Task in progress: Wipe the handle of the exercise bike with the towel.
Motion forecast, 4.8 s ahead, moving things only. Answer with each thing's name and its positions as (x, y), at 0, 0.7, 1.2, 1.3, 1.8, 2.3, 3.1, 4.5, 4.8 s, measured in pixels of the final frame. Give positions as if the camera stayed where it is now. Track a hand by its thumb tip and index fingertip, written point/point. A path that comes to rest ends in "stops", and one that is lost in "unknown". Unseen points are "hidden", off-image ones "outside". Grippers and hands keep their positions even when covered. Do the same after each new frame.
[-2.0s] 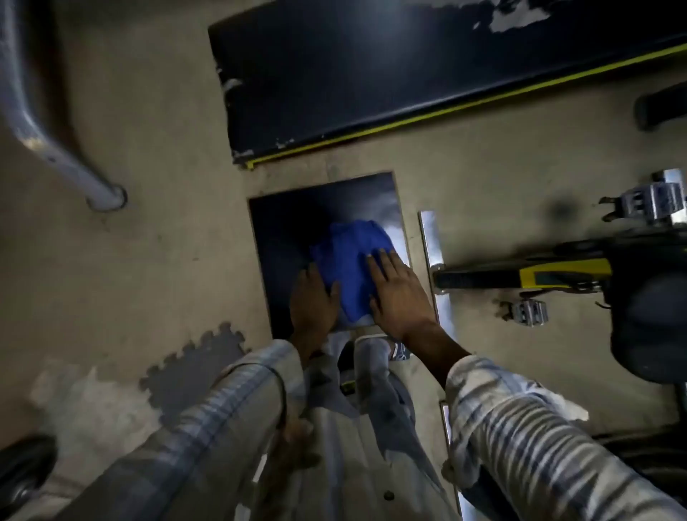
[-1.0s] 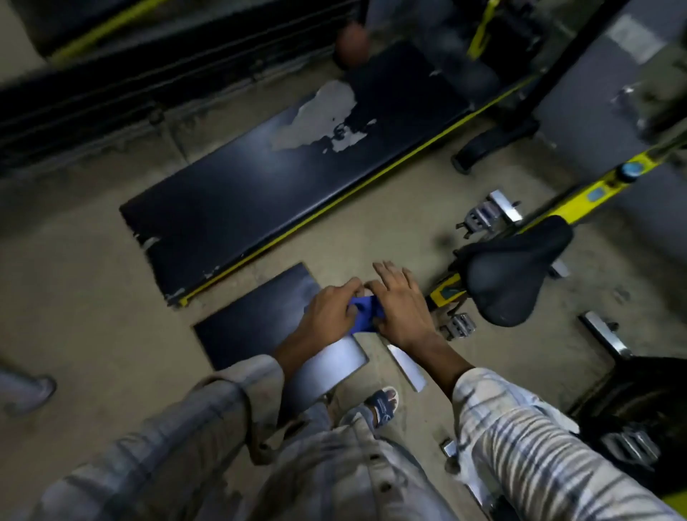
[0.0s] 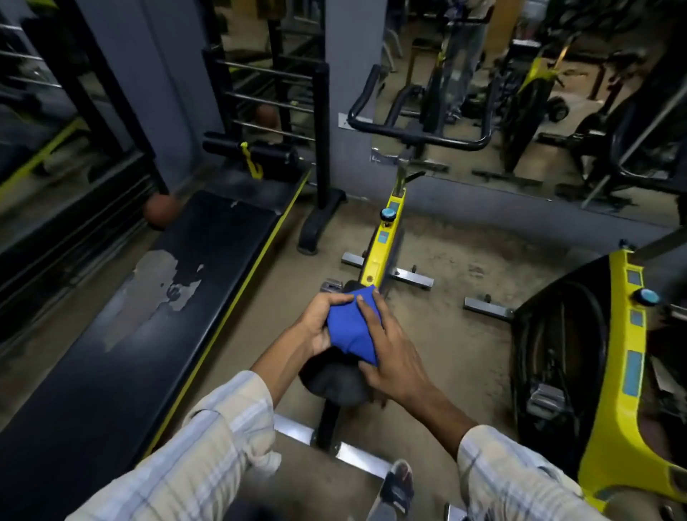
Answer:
blue towel: (352, 324) (466, 222) (457, 113) (456, 105) (466, 140) (472, 140) (478, 138) (483, 131) (478, 119)
left hand: (353, 301)/(366, 304) (441, 208)/(424, 210) (436, 132)/(420, 131) (433, 129)/(418, 127) (444, 113)/(430, 104) (455, 104)/(445, 86) (456, 107)/(447, 84) (450, 123)/(446, 87) (454, 120)/(448, 86)
right hand: (362, 359)/(364, 296) (471, 227)/(462, 210) (477, 135)/(470, 100) (477, 126)/(470, 91) (460, 159)/(455, 136) (473, 143)/(470, 138) (475, 146)/(468, 140) (480, 129)/(475, 134) (479, 107)/(478, 110)

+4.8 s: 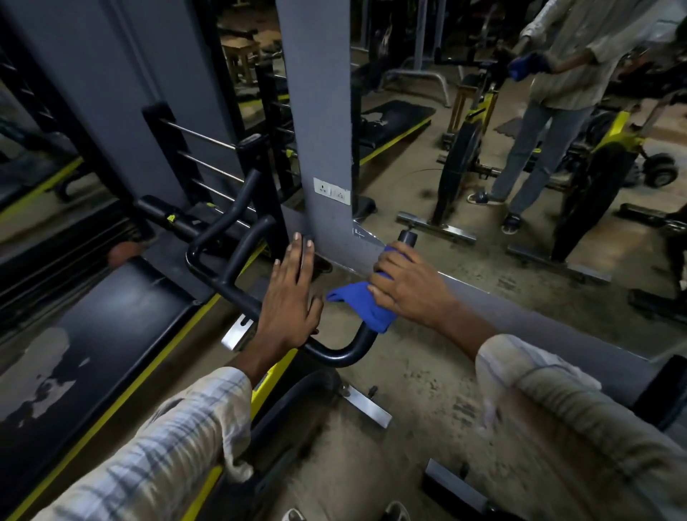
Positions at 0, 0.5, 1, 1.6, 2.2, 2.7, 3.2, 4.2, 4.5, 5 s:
blue towel: (370, 295) (375, 319) (372, 324) (373, 271) (385, 241) (412, 226) (408, 229) (388, 283) (376, 313) (336, 353)
left hand: (320, 296)/(306, 242) (321, 299)/(308, 242) (315, 288)/(313, 234) (315, 287)/(314, 235) (316, 290)/(316, 237) (317, 291)/(318, 237) (320, 293)/(321, 241) (324, 293)/(322, 244) (318, 292)/(321, 246) (316, 277)/(322, 249)
right hand: (371, 277)/(379, 275) (358, 318)/(368, 312) (349, 323)/(367, 320) (373, 245)/(391, 250) (379, 248)/(401, 227) (415, 223)/(430, 221) (385, 254)/(426, 230) (369, 286)/(402, 286) (343, 334)/(392, 318) (299, 378)/(311, 332)

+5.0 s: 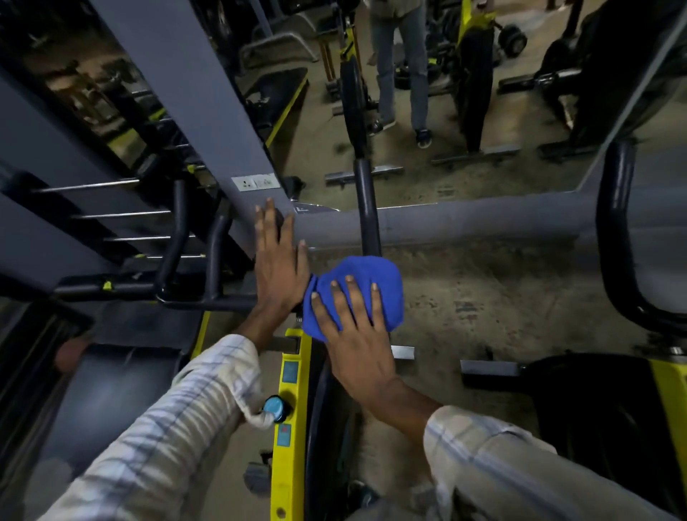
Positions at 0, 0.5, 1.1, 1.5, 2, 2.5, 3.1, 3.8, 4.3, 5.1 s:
blue towel: (355, 295) (349, 292) (344, 300) (316, 293) (298, 265) (288, 250) (280, 230) (257, 229) (280, 242) (290, 257)
left hand: (299, 242)/(291, 214) (291, 242)/(288, 211) (291, 242)/(291, 216) (255, 274)/(244, 244) (245, 282)/(228, 253) (247, 283)/(227, 253) (246, 283)/(230, 254) (248, 284)/(231, 258) (247, 283)/(234, 259) (246, 286)/(228, 256)
right hand: (335, 335)/(324, 290) (338, 332)/(324, 289) (330, 334)/(309, 305) (311, 332)/(273, 309) (260, 294)/(263, 264) (253, 265)/(271, 256) (249, 232)/(279, 237) (264, 239)/(258, 220) (253, 233)/(273, 218) (257, 277)/(274, 255)

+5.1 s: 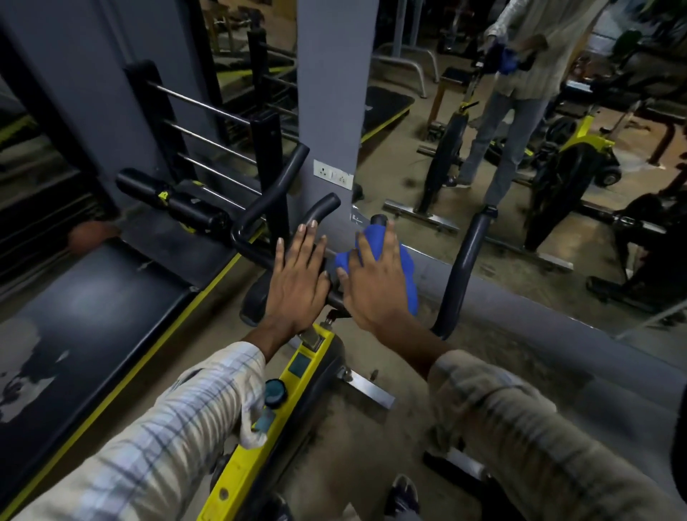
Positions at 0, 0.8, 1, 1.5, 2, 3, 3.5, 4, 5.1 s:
blue towel: (378, 267) (371, 277) (364, 291) (361, 299) (328, 306) (318, 274) (308, 272) (306, 267) (314, 279)
left hand: (324, 272)/(320, 236) (327, 270)/(317, 237) (328, 267)/(319, 237) (267, 270)/(272, 271) (291, 280)/(288, 284) (303, 253)/(284, 241) (293, 236)/(265, 237) (317, 234)/(277, 255) (298, 248)/(269, 266)
right hand: (342, 269)/(360, 257) (357, 318)/(344, 296) (359, 320)/(336, 293) (318, 321)/(305, 278) (329, 284)/(325, 271) (339, 229)/(310, 208) (317, 209)/(292, 204) (356, 189)/(327, 178) (291, 212)/(274, 232)

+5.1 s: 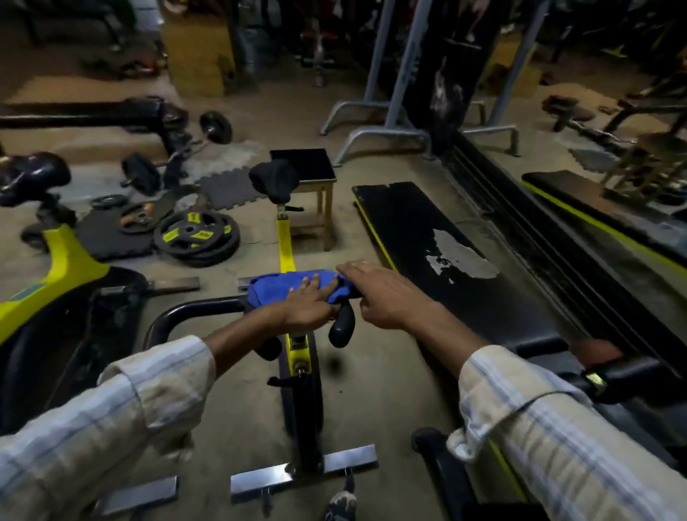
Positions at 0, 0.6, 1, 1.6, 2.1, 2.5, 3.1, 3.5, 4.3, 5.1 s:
blue towel: (295, 288) (307, 296) (299, 302) (303, 297) (318, 281) (316, 281) (334, 292) (317, 310) (332, 298) (350, 324)
left hand: (335, 303)/(335, 271) (353, 313)/(300, 279) (348, 321)/(295, 282) (353, 281)/(293, 276) (370, 299)/(337, 327) (388, 319)/(373, 348) (387, 328)/(398, 368) (391, 332)/(409, 367) (388, 333)/(418, 369) (393, 327)/(417, 370)
right hand: (362, 299)/(342, 261) (370, 295)/(331, 278) (353, 305)/(299, 282) (342, 315)/(292, 290) (354, 281)/(310, 303) (354, 292)/(324, 300) (376, 292)/(366, 317) (366, 306)/(343, 323) (363, 309)/(342, 311) (358, 332)/(342, 349)

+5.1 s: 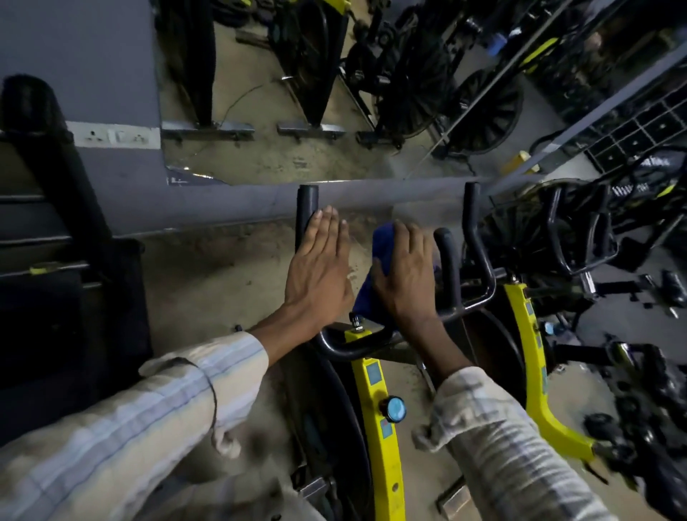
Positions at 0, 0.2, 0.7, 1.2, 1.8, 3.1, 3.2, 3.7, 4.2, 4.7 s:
blue towel: (384, 274) (388, 273) (377, 272) (382, 269) (385, 278) (445, 327) (445, 328) (369, 338) (361, 336) (342, 359)
left hand: (345, 276)/(339, 216) (346, 276)/(338, 218) (344, 273)/(340, 220) (340, 273)/(335, 224) (337, 277)/(336, 227) (340, 279)/(339, 232) (339, 281)/(338, 234) (334, 259)/(340, 218) (330, 253)/(318, 232) (327, 252)/(319, 232)
right hand: (379, 263)/(396, 234) (396, 221)/(399, 229) (394, 247)/(397, 234) (381, 271)/(402, 261) (382, 279)/(417, 260) (421, 326)/(428, 300) (423, 326)/(427, 301) (349, 350)/(355, 316) (325, 321)/(345, 345) (312, 309)/(340, 339)

